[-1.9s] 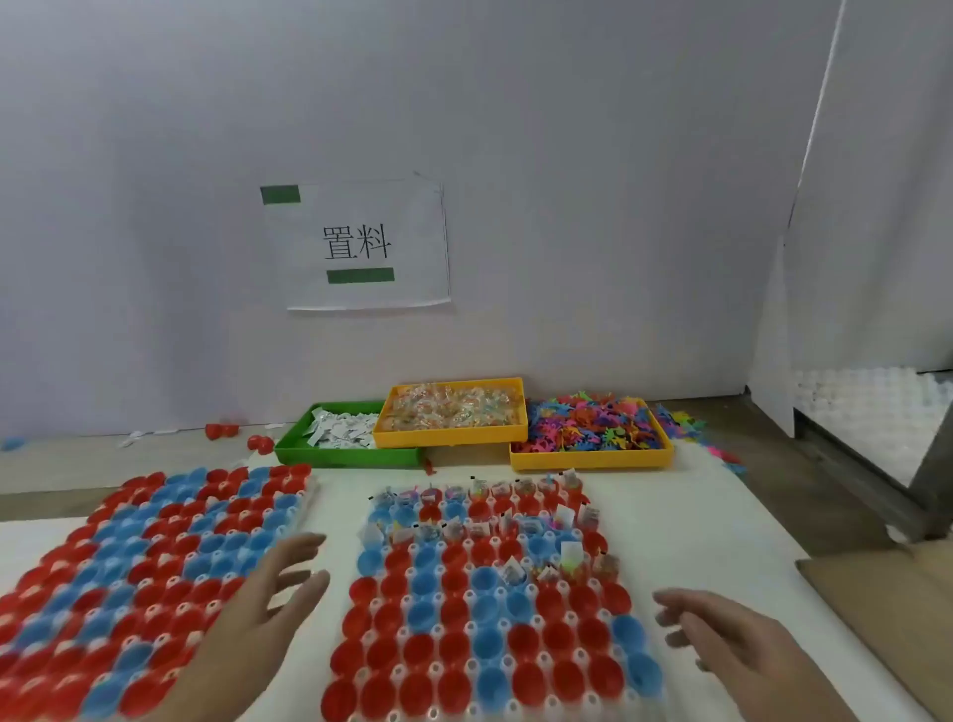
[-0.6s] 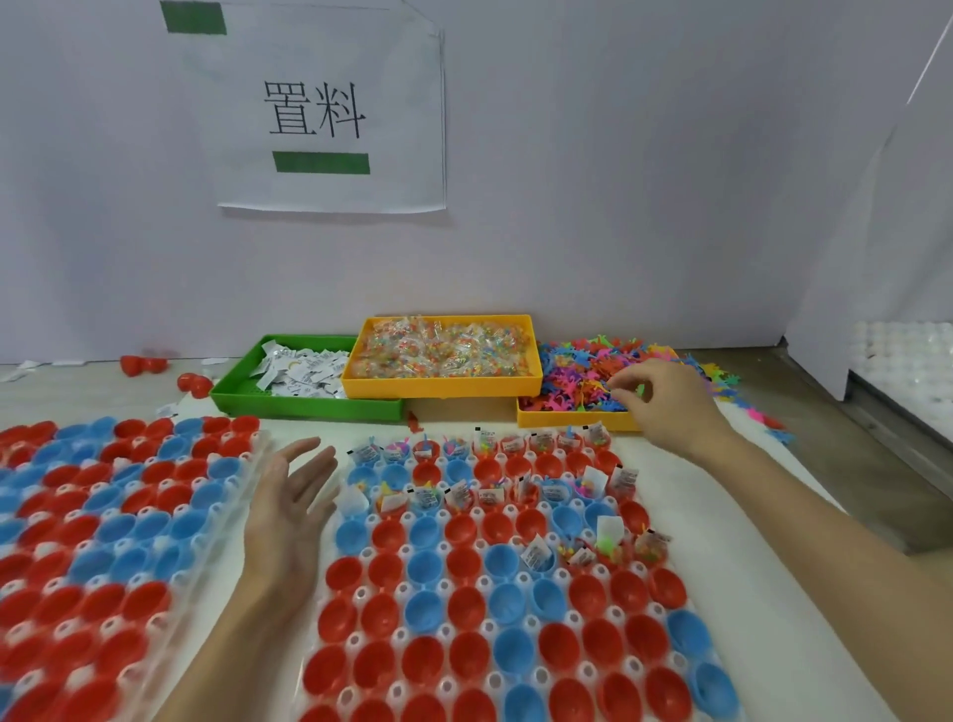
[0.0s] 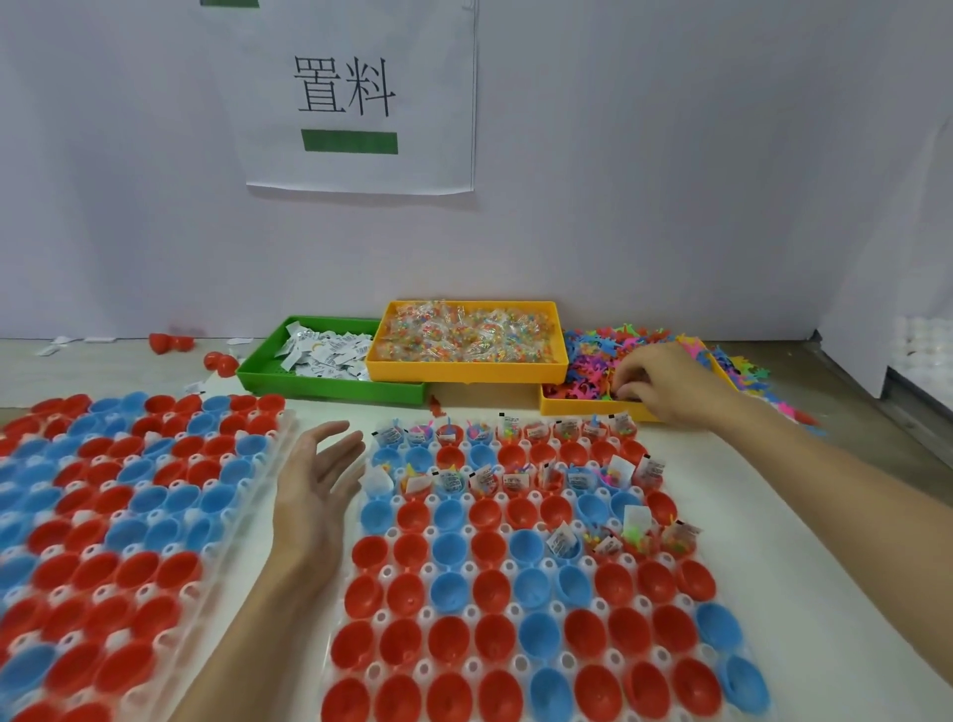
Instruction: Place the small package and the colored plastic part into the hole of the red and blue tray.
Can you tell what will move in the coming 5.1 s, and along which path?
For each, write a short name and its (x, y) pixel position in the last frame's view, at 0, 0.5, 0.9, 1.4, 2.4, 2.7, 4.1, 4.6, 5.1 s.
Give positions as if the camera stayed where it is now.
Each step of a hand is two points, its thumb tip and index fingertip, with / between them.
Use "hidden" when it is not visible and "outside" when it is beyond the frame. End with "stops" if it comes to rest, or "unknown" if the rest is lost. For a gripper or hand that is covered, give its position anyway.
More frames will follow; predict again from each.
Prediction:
small blue plastic toy: hidden (597, 385) (520, 514) (525, 540) stops
left hand: (312, 432)/(350, 423) (313, 434)/(352, 425) (337, 459)/(363, 438) (333, 454)/(366, 439) (442, 336)/(442, 329) (439, 345)/(439, 350) (524, 485)/(539, 475) (522, 494)/(536, 482) (528, 501)/(519, 470)
right hand: (618, 388)/(612, 397) (601, 366)/(594, 370) (513, 487)/(516, 494) (507, 515)/(513, 524) (707, 458)/(680, 459) (700, 458)/(675, 461) (527, 492)/(522, 492) (525, 486)/(518, 486) (518, 481)/(510, 483)

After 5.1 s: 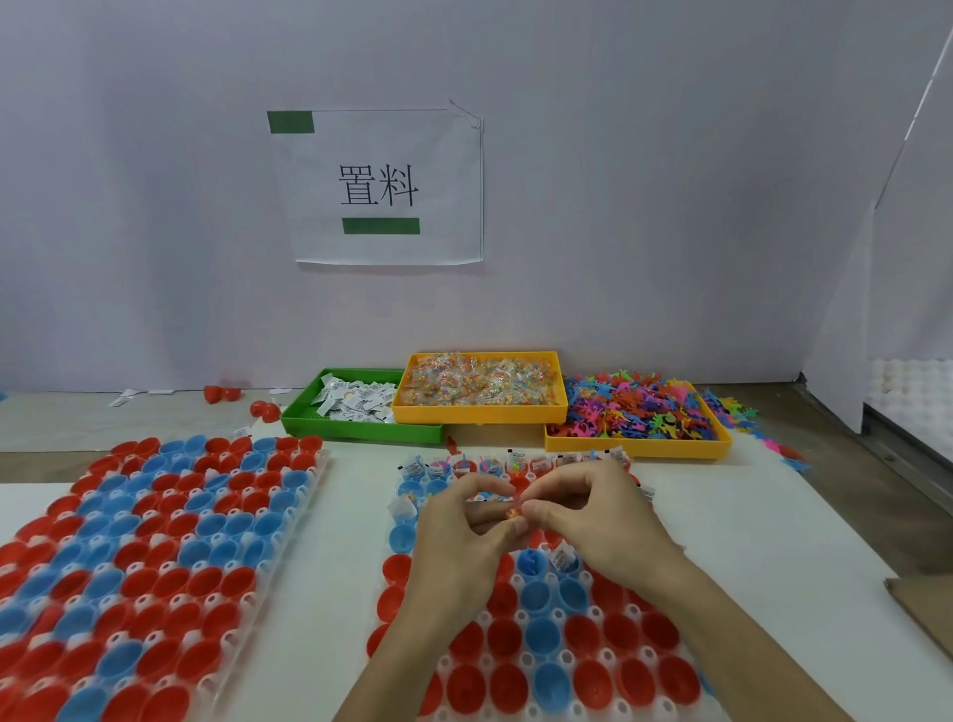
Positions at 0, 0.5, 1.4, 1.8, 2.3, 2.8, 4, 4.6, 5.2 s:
clear packet of colored bits: (517, 509) (520, 503) hidden hidden (529, 570) stops
small white printed sachet: hidden hidden hidden hidden hidden hidden (522, 504) (529, 527) (522, 538)
left hand: (530, 517)/(521, 492) (531, 512)/(530, 500) (442, 474)/(453, 465) (399, 446)/(411, 441) (369, 402)/(370, 391) (359, 408)/(364, 411) (514, 500)/(530, 507) (529, 522)/(545, 536) (533, 508)/(539, 520)
right hand: (521, 501)/(514, 502) (531, 494)/(524, 498) (540, 531)/(522, 549) (535, 533)/(532, 552) (669, 455)/(652, 446) (690, 483)/(671, 479) (697, 486)/(676, 483) stops

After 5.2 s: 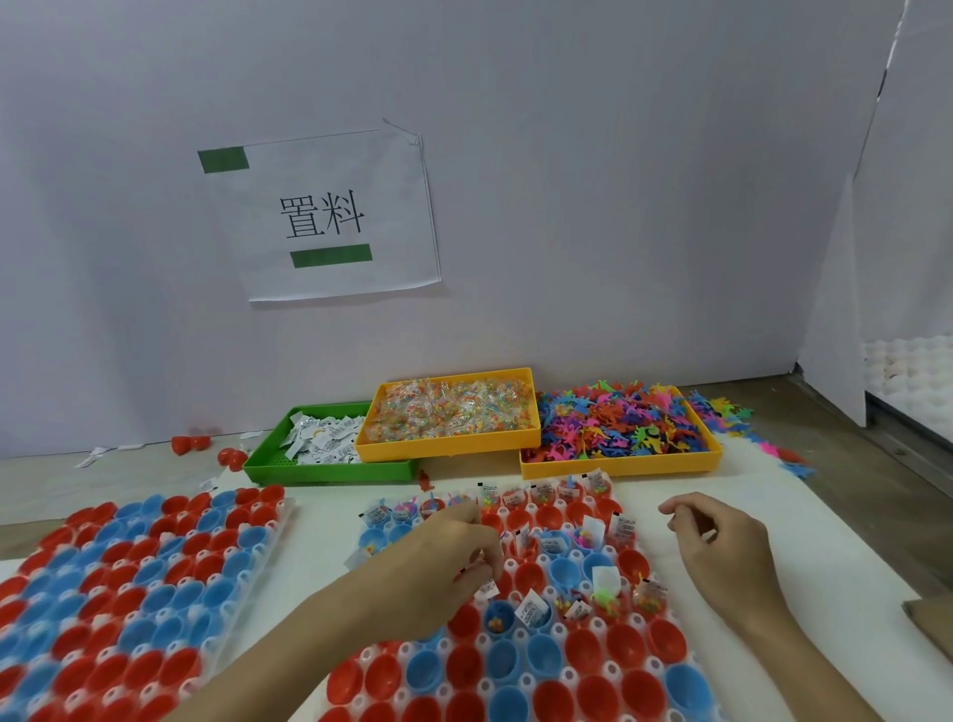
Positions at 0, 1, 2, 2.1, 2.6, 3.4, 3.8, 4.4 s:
small white printed sachet: (485, 591) (496, 584) (515, 557) (506, 568) (495, 598) stops
left hand: (496, 554)/(504, 568) (515, 592)/(526, 566) (520, 547)/(523, 553) (505, 558)/(511, 566) (497, 588)/(509, 593) (504, 595)/(508, 583) (497, 583)/(508, 584) (493, 577)/(503, 555)
right hand: (682, 510)/(659, 510) (683, 509)/(660, 510) (650, 493)/(628, 494) stops

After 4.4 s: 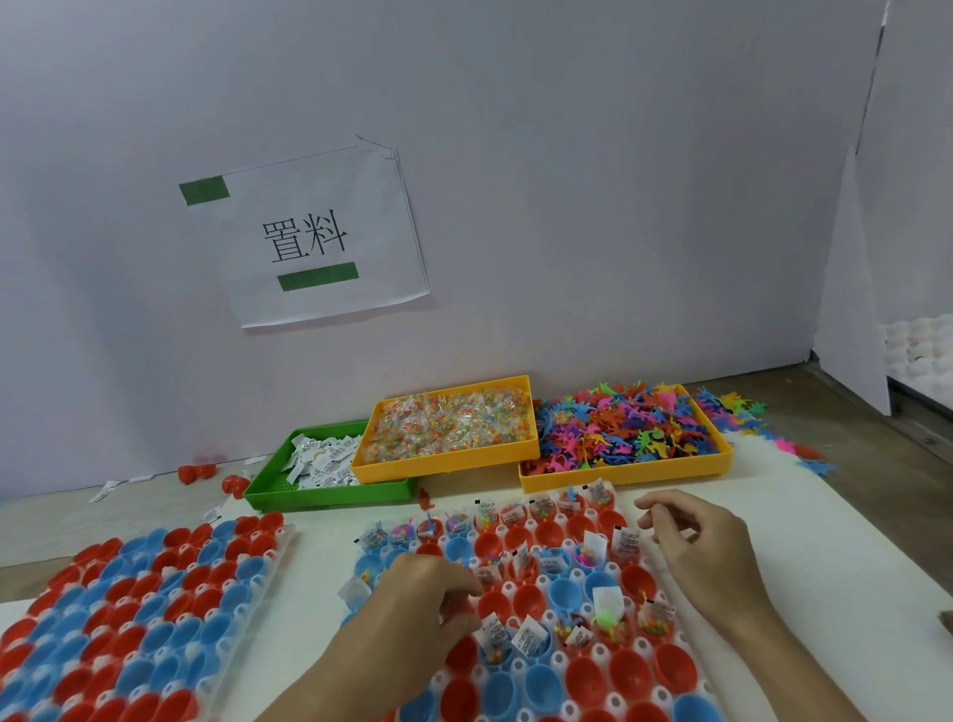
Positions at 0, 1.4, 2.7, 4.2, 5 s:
small pink plastic toy: hidden hidden (443, 575) (457, 646) (457, 646)
left hand: (488, 603)/(499, 578) (565, 413)/(569, 416) (443, 575)/(450, 561) (435, 455)/(446, 460) (457, 407)/(457, 414)

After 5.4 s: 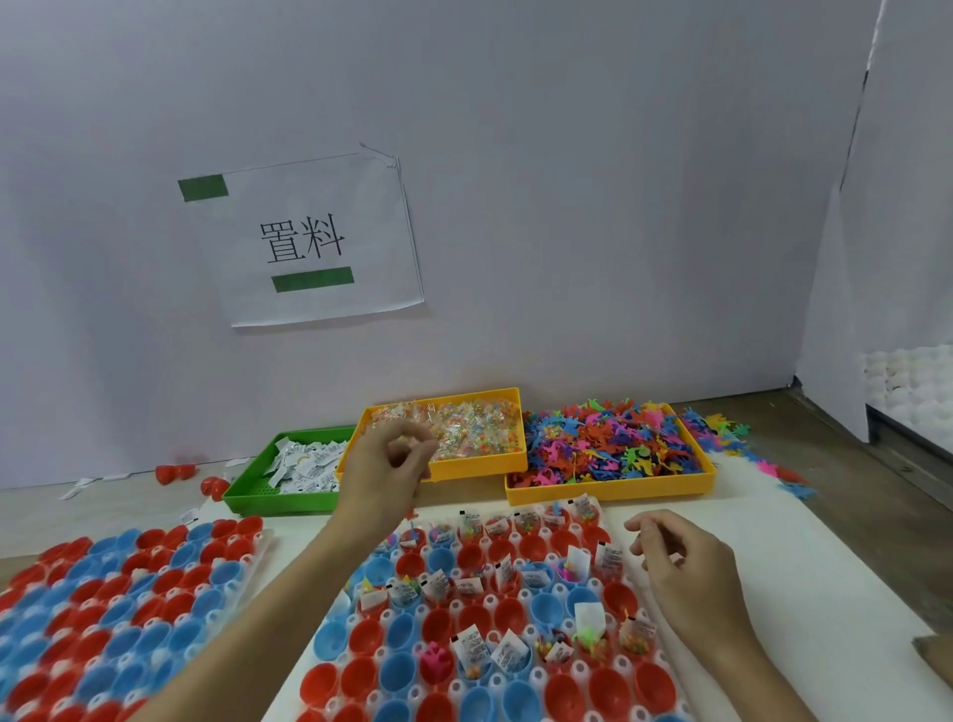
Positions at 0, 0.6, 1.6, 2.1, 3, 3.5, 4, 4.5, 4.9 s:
clear packet of colored bits: (427, 433) (374, 571) (438, 637) (441, 644) (444, 656) stops
left hand: (431, 441)/(435, 448) (364, 572)/(375, 564) (428, 635)/(435, 637) (443, 648)/(452, 654) (369, 541)/(370, 559) (297, 505)/(318, 483) (316, 490)/(312, 508) (323, 479)/(318, 488) (318, 474)/(313, 464)

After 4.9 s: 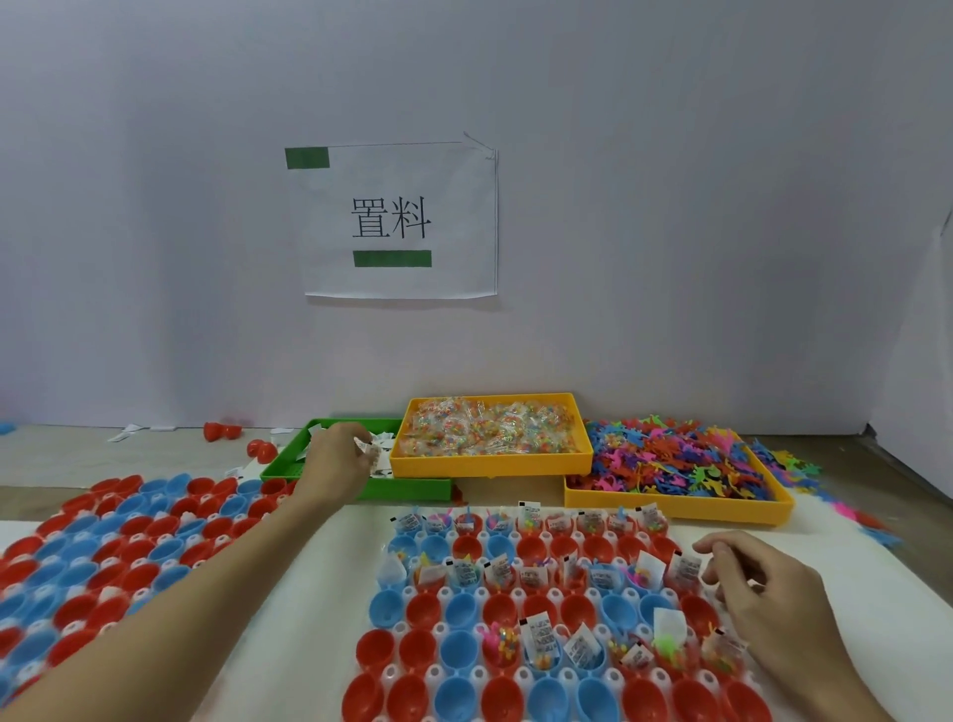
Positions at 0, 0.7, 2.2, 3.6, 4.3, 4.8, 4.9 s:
small white printed sachet: (365, 447) (521, 579) (503, 641) stops
left hand: (373, 448)/(368, 437) (519, 577)/(519, 580) (508, 638)/(507, 631) (507, 633)/(502, 629) (388, 528)/(400, 530) (383, 524)/(400, 525) (380, 527)/(401, 525)
right hand: (715, 547)/(693, 552) (550, 550)/(534, 548) (490, 624)/(483, 628) (520, 580)/(516, 579) (730, 471)/(710, 463) (684, 469)/(696, 456) (685, 469)/(694, 457)

